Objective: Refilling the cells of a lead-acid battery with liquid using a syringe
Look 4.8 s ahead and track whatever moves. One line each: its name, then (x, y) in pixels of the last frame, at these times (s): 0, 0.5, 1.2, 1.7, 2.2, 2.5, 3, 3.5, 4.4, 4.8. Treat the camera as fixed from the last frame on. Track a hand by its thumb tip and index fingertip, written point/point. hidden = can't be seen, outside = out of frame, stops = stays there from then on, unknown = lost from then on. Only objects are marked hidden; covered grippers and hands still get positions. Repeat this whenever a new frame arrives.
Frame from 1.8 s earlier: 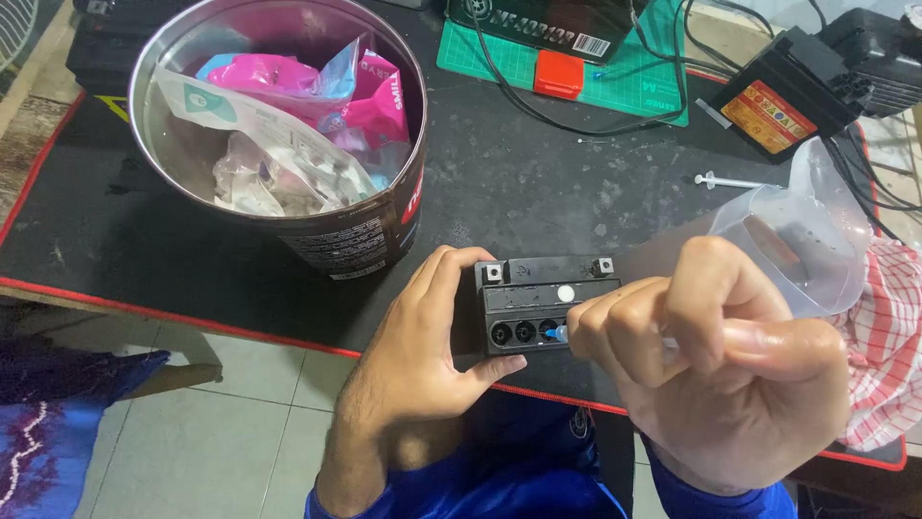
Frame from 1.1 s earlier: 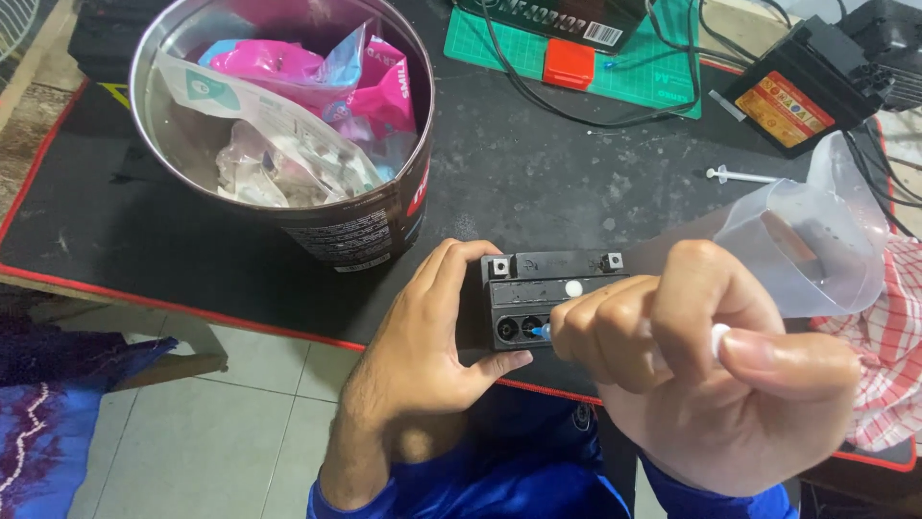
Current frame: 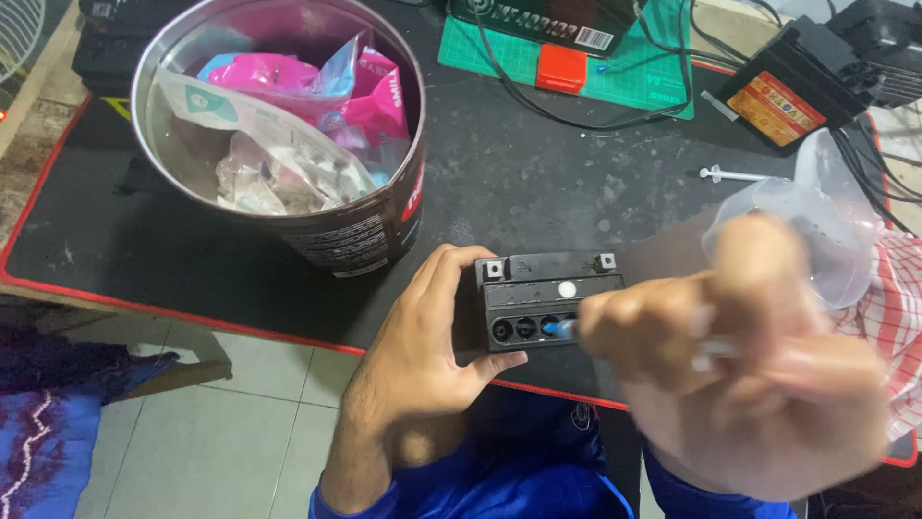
clear syringe with blue needle hub: (651, 340) (827, 287) outside outside outside outside outside outside outside outside
left hand: (523, 357)/(494, 268) (510, 335)/(473, 249) (499, 343)/(463, 252) (524, 325)/(469, 249) (520, 328)/(470, 249) (519, 329)/(470, 250) (522, 330)/(474, 251) stops

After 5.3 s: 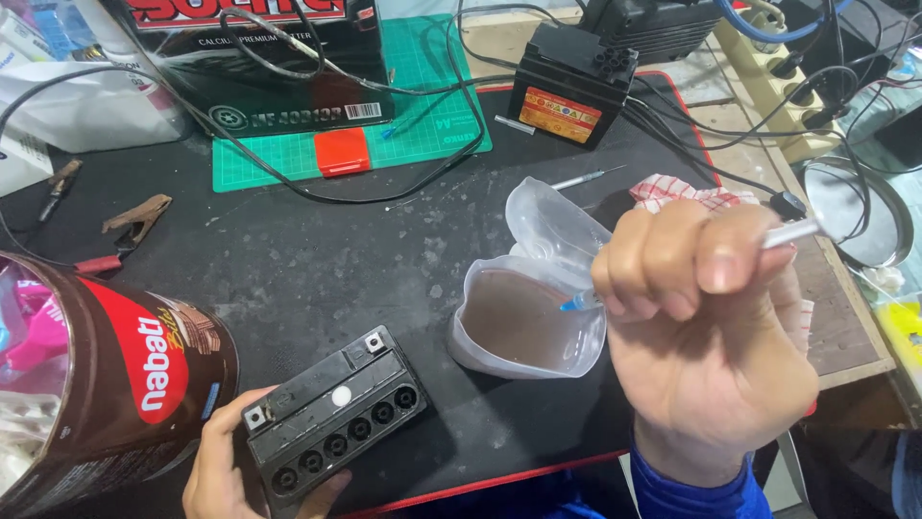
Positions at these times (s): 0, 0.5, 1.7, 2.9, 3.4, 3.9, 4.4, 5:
clear syringe with blue needle hub: (677, 274) (672, 270) (668, 271) (702, 284) (687, 279) (680, 281) (705, 291) (693, 285)
right hand: (762, 252)/(703, 291) (756, 258)/(697, 245) (725, 275)/(715, 286) (780, 268)/(747, 309) (732, 285)/(720, 291) (736, 279)/(704, 254) (751, 300)/(754, 319) (768, 270)/(712, 290)

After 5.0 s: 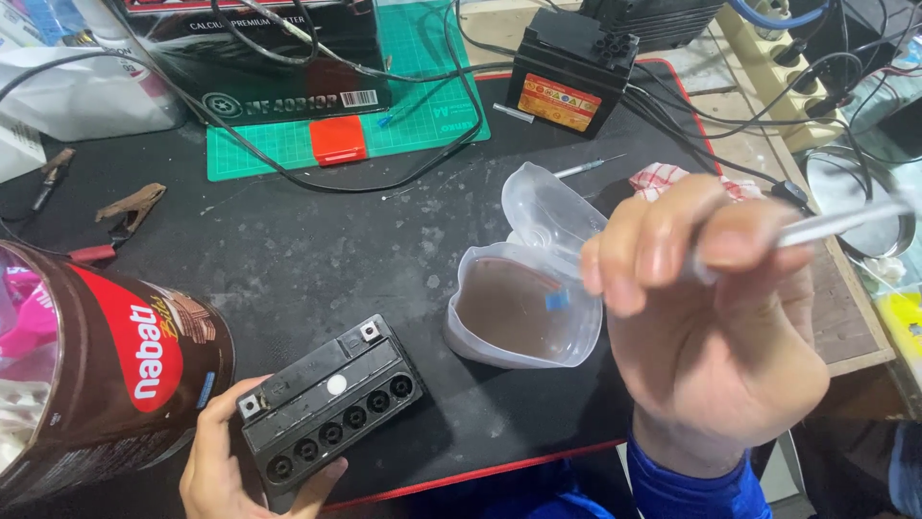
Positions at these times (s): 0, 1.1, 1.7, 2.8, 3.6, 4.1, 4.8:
clear syringe with blue needle hub: (689, 264) (697, 262) (616, 295) (604, 298) (601, 297) (591, 296) (570, 290)
left hand: (350, 452)/(263, 385) (335, 470)/(250, 375) (603, 296)/(552, 282) (603, 284)/(577, 302) (581, 289)/(560, 307) (600, 315)/(571, 290) (587, 289)/(572, 269)
right hand: (765, 248)/(707, 268) (734, 263)/(736, 285) (704, 286)/(644, 294) (735, 264)/(697, 259) (744, 276)/(722, 263) (723, 279)/(711, 265) (629, 291)/(607, 241)

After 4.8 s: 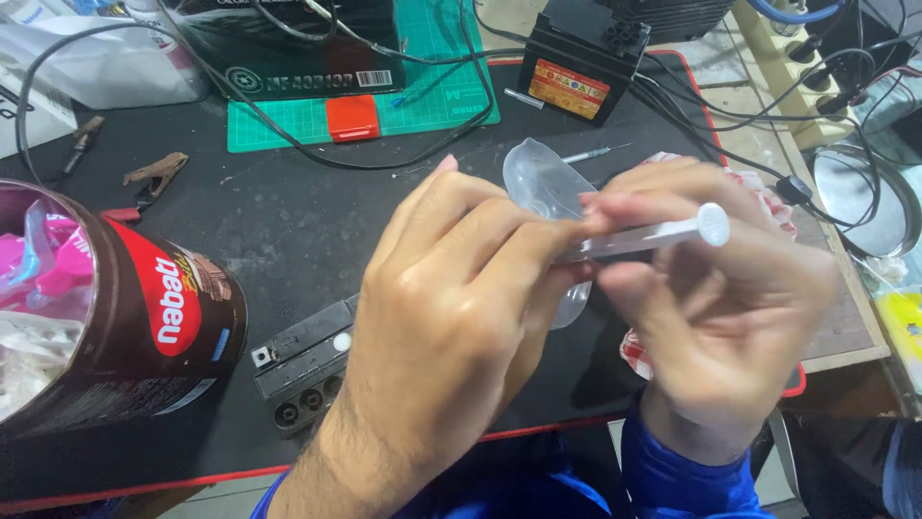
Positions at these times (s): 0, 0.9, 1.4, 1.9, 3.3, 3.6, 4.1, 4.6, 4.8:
clear syringe with blue needle hub: (573, 255) (647, 244) (558, 314) (480, 376) (164, 512) outside outside (210, 478) (171, 495)
left hand: (589, 254)/(577, 236) (350, 426)/(229, 338) (340, 422)/(266, 352) (326, 445)/(258, 368) (324, 443)/(260, 364) stops
right hand: (627, 255)/(611, 212) (748, 281)/(719, 186) unknown

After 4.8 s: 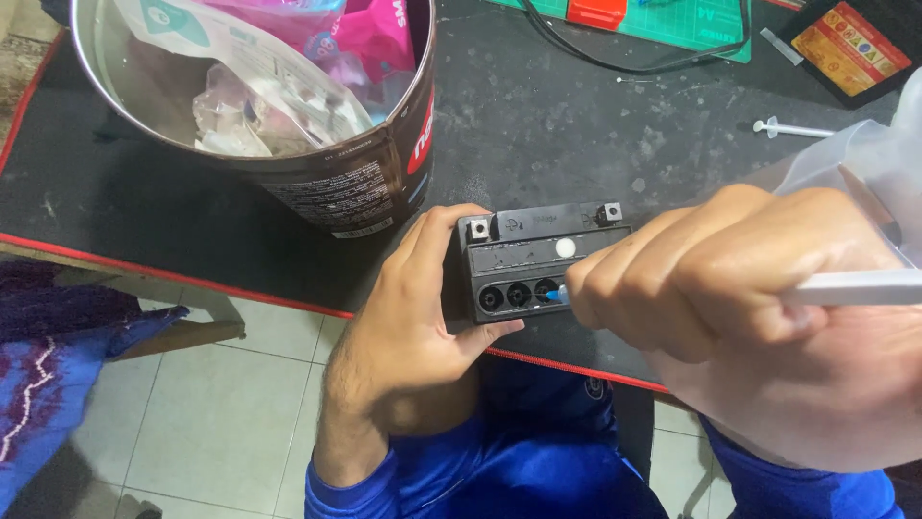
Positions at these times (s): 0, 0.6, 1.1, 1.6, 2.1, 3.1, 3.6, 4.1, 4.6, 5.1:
clear syringe with blue needle hub: (728, 291) (701, 292) (775, 266) (756, 258) (749, 271) (768, 262) (808, 261) (744, 244) (746, 226) (742, 227)

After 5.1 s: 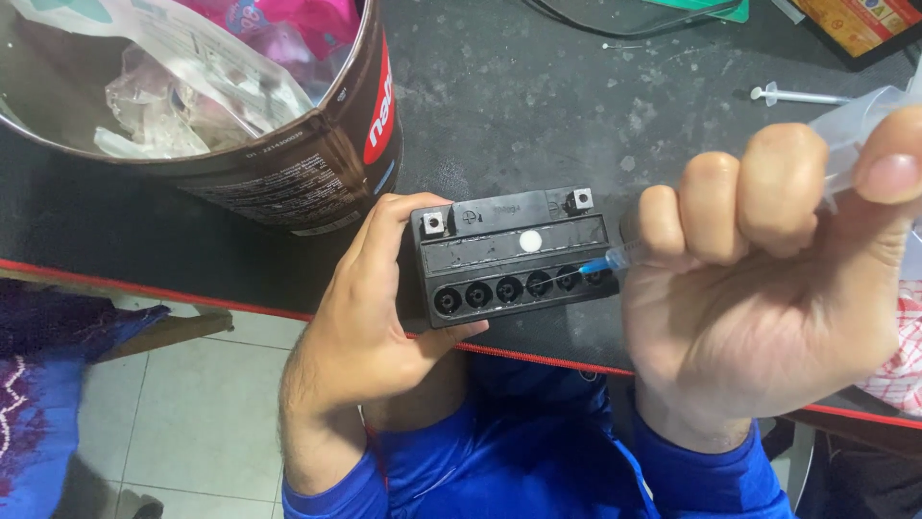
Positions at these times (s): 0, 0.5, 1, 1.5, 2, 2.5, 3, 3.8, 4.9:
clear syringe with blue needle hub: (742, 228) (787, 251) (777, 273) (771, 272) (788, 275) (777, 292) (763, 298) (829, 294) (805, 295)
right hand: (883, 183)/(860, 208) outside/(892, 322) outside/(877, 304) outside/(865, 326) outside/(878, 321) outside/(859, 332) outside/(835, 360) outside/(907, 365) outside/(906, 340)

